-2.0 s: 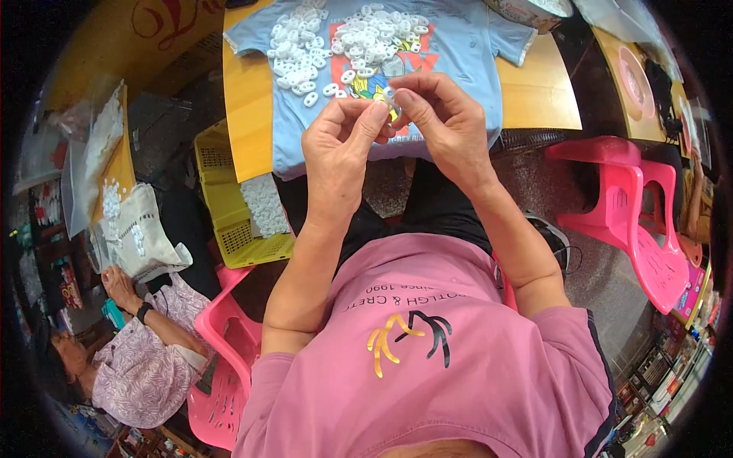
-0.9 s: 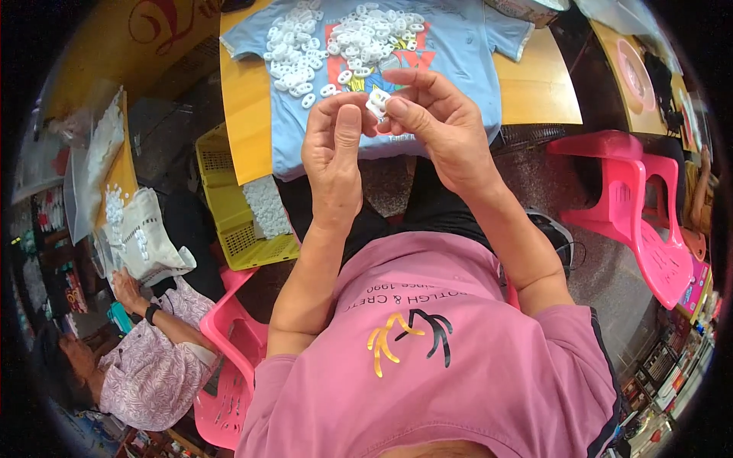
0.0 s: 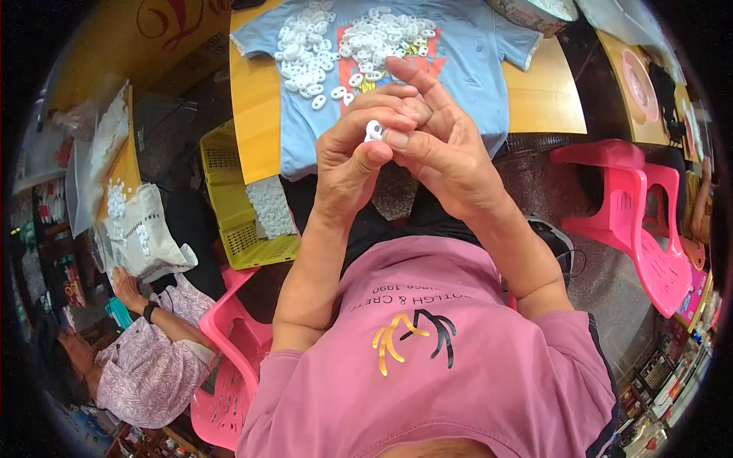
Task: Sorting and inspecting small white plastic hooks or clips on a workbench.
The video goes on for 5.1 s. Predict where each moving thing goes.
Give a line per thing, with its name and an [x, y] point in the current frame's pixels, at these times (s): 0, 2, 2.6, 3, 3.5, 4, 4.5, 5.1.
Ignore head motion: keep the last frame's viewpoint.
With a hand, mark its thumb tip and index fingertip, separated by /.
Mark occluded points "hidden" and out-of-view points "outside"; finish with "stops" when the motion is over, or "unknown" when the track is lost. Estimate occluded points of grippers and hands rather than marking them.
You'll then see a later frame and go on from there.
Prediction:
small white plastic insert: hidden [392, 94] [417, 108] [421, 105] [434, 120] [412, 96] stops
left hand: [384, 156]/[407, 125] [387, 104]/[389, 86] [410, 113]/[404, 109] [414, 113]/[409, 104] [429, 121]/[430, 104] [408, 97]/[411, 90] [402, 96]/[402, 92] [404, 97]/[406, 95]
right hand: [395, 134]/[393, 67] [404, 88]/[394, 101] [420, 101]/[411, 99] [431, 107]/[422, 101] [446, 108]/[436, 119] [449, 44]/[450, 38] [448, 43]/[451, 39] [443, 83]/[431, 79]

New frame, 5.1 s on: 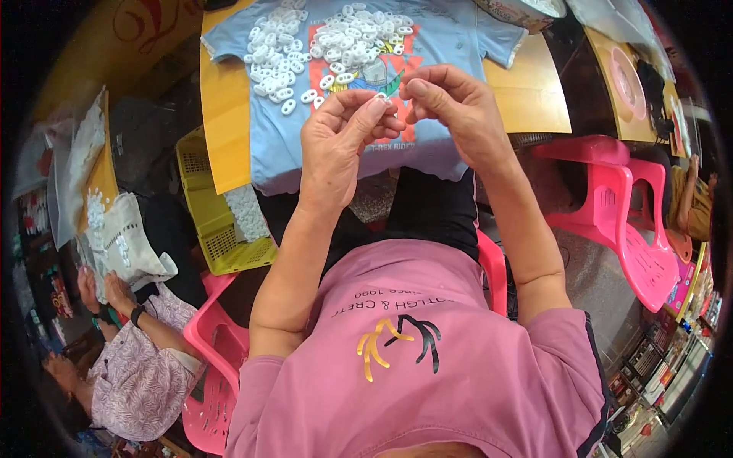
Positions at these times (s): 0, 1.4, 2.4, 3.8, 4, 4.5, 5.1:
small white plastic insert: [383, 98] [386, 118] [318, 143] [339, 109] [340, 110] [340, 108] [311, 172]
white oval two-hole plastic shell: [345, 78] [345, 78] hidden [352, 94] [351, 98] [343, 104] [313, 168]
left hand: [376, 100]/[379, 97] [381, 124]/[382, 120] [312, 147]/[315, 144] [336, 113]/[336, 111] [337, 112]/[337, 112] [337, 114]/[339, 114] [299, 176]/[345, 144]
right hand: [418, 84]/[406, 80] [404, 120]/[406, 113] [352, 74]/[357, 68] [368, 96]/[363, 85] [365, 102]/[362, 88] [357, 110]/[357, 98] [327, 165]/[326, 102]

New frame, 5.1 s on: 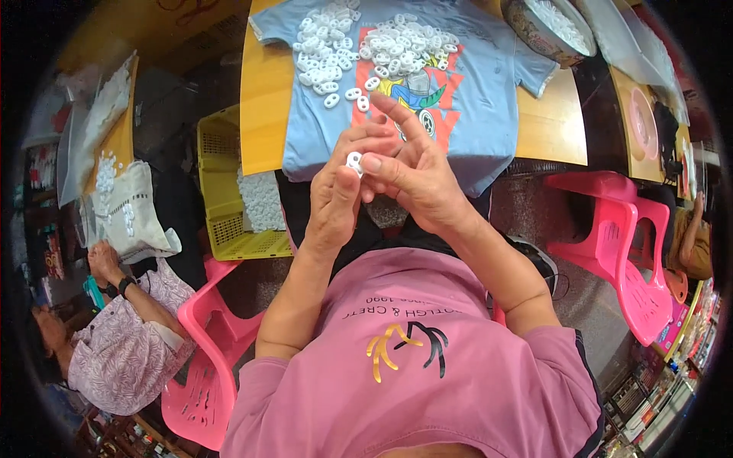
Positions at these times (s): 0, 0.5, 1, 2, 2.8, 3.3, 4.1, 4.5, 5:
small white plastic insert: [353, 165] [327, 174] [312, 177] hidden hidden hidden hidden hidden hidden
white oval two-hole plastic shell: [355, 161] [326, 173] [312, 175] hidden hidden hidden hidden hidden hidden
small white plastic insert: hidden hidden hidden hidden [396, 80] [424, 111] [429, 128] [433, 129] [438, 130]
left hand: [344, 166]/[388, 145] [322, 183]/[357, 167] [303, 170]/[333, 152] [352, 74]/[352, 61] [386, 80]/[386, 74] [420, 115]/[418, 107] [427, 131]/[425, 126] [429, 137]/[429, 129] [436, 132]/[435, 128]
right hand: [372, 160]/[373, 101] [342, 176]/[346, 118] [342, 164]/[341, 119] [439, 99]/[434, 88] [434, 95]/[429, 82] [435, 114]/[433, 108] [441, 131]/[439, 121] [444, 137]/[447, 130] [450, 127]/[453, 120]

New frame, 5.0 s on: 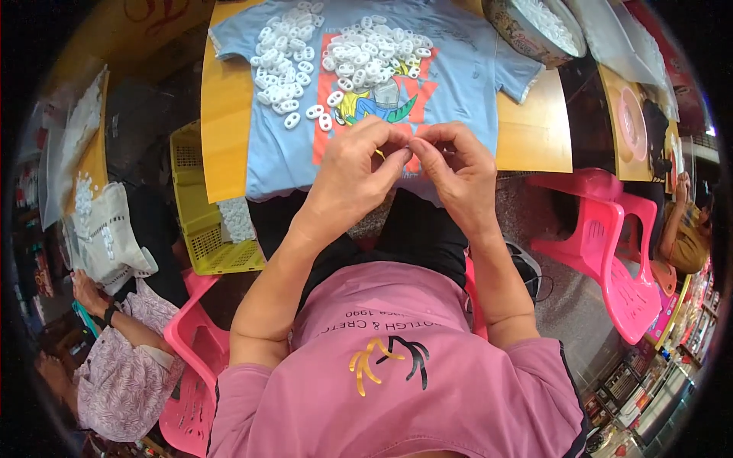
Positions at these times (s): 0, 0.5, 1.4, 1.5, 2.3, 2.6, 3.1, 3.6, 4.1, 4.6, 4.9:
small white plastic insert: [406, 148] [411, 149] [403, 134] [403, 134] [393, 124] [400, 122] [414, 135] [414, 145] [413, 146] [401, 134] [402, 143]
left hand: [405, 150]/[404, 145] [408, 150]/[409, 143] [398, 137]/[397, 136] [397, 136]/[396, 135] [389, 125]/[389, 125] [394, 121]/[395, 122] [412, 139]/[408, 137] [410, 148]/[409, 146] [412, 151]/[410, 148] [401, 139]/[401, 136] [396, 146]/[400, 142]
right hand: [420, 143]/[424, 135] [421, 146]/[420, 136] [445, 75]/[449, 71] [446, 76]/[450, 71] [463, 78]/[463, 72] [446, 100]/[435, 87] [436, 121]/[420, 121] [436, 134]/[419, 135] [429, 141]/[419, 138] [419, 134]/[409, 130] [424, 146]/[419, 134]

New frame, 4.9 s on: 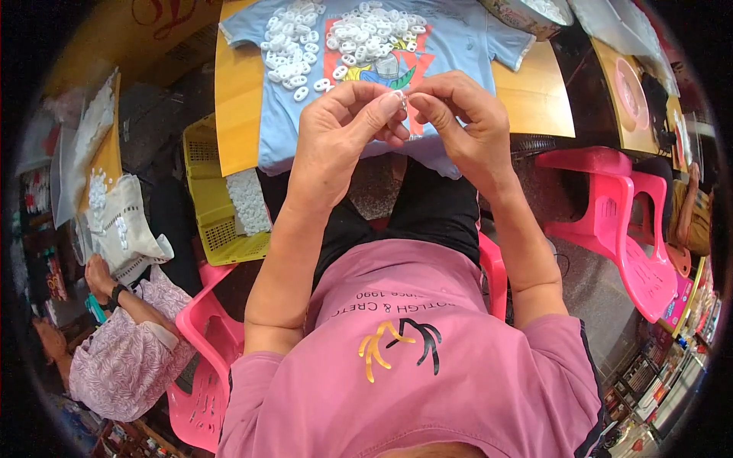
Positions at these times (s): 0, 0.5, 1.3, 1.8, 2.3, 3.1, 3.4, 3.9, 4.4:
small white plastic insert: [400, 96] [395, 97] [377, 116] [314, 121] [316, 107] [356, 104] [356, 103] [367, 95] [368, 92]
white oval two-hole plastic shell: [340, 72] [340, 72] [340, 72] [338, 72] [344, 85] [382, 91] [388, 89] stops
left hand: [395, 97]/[399, 98] [390, 104]/[389, 106] [374, 121]/[375, 123] [309, 123]/[313, 124] [312, 111]/[316, 110] [351, 109]/[355, 102] [352, 108]/[357, 102] [364, 100]/[364, 97] [363, 97]/[364, 97]
right hand: [421, 100]/[417, 91] [406, 110]/[409, 106] [387, 115]/[391, 116] [352, 69]/[349, 62] [352, 91]/[350, 76] [391, 105]/[393, 90] [395, 103]/[393, 85] [407, 92]/[390, 77] [403, 93]/[393, 76]

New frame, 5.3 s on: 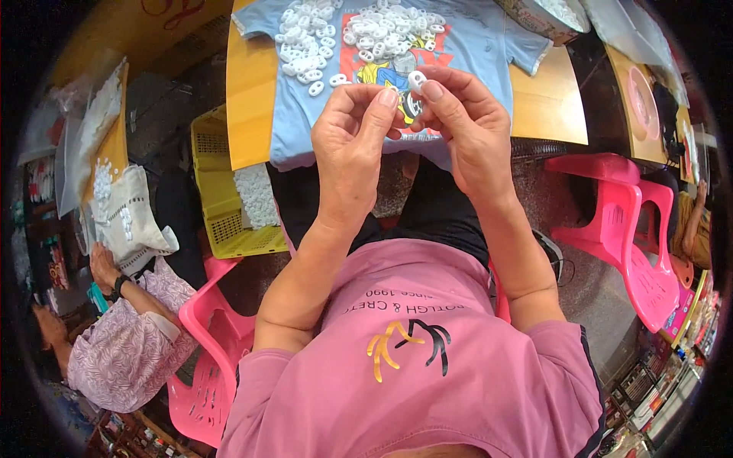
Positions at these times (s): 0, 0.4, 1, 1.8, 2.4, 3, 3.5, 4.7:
small white plastic insert: [392, 90] [390, 91] [391, 93] [390, 93] [388, 95] [392, 95] [388, 104] [373, 116]
white oval two-hole plastic shell: [417, 80] [413, 81] [413, 81] [413, 83] [411, 85] [405, 88] [396, 97] [375, 113]
left hand: [389, 94]/[389, 96] [389, 94]/[389, 96] [390, 98]/[388, 96] [391, 97]/[388, 99] [388, 98]/[385, 102] [391, 99]/[393, 102] [379, 112]/[381, 100] [347, 114]/[403, 106]
right hand: [431, 89]/[421, 70] [427, 91]/[419, 73] [426, 90]/[420, 73] [425, 93]/[419, 74] [423, 95]/[418, 76] [417, 100]/[413, 80] [410, 104]/[402, 85] [393, 120]/[414, 61]

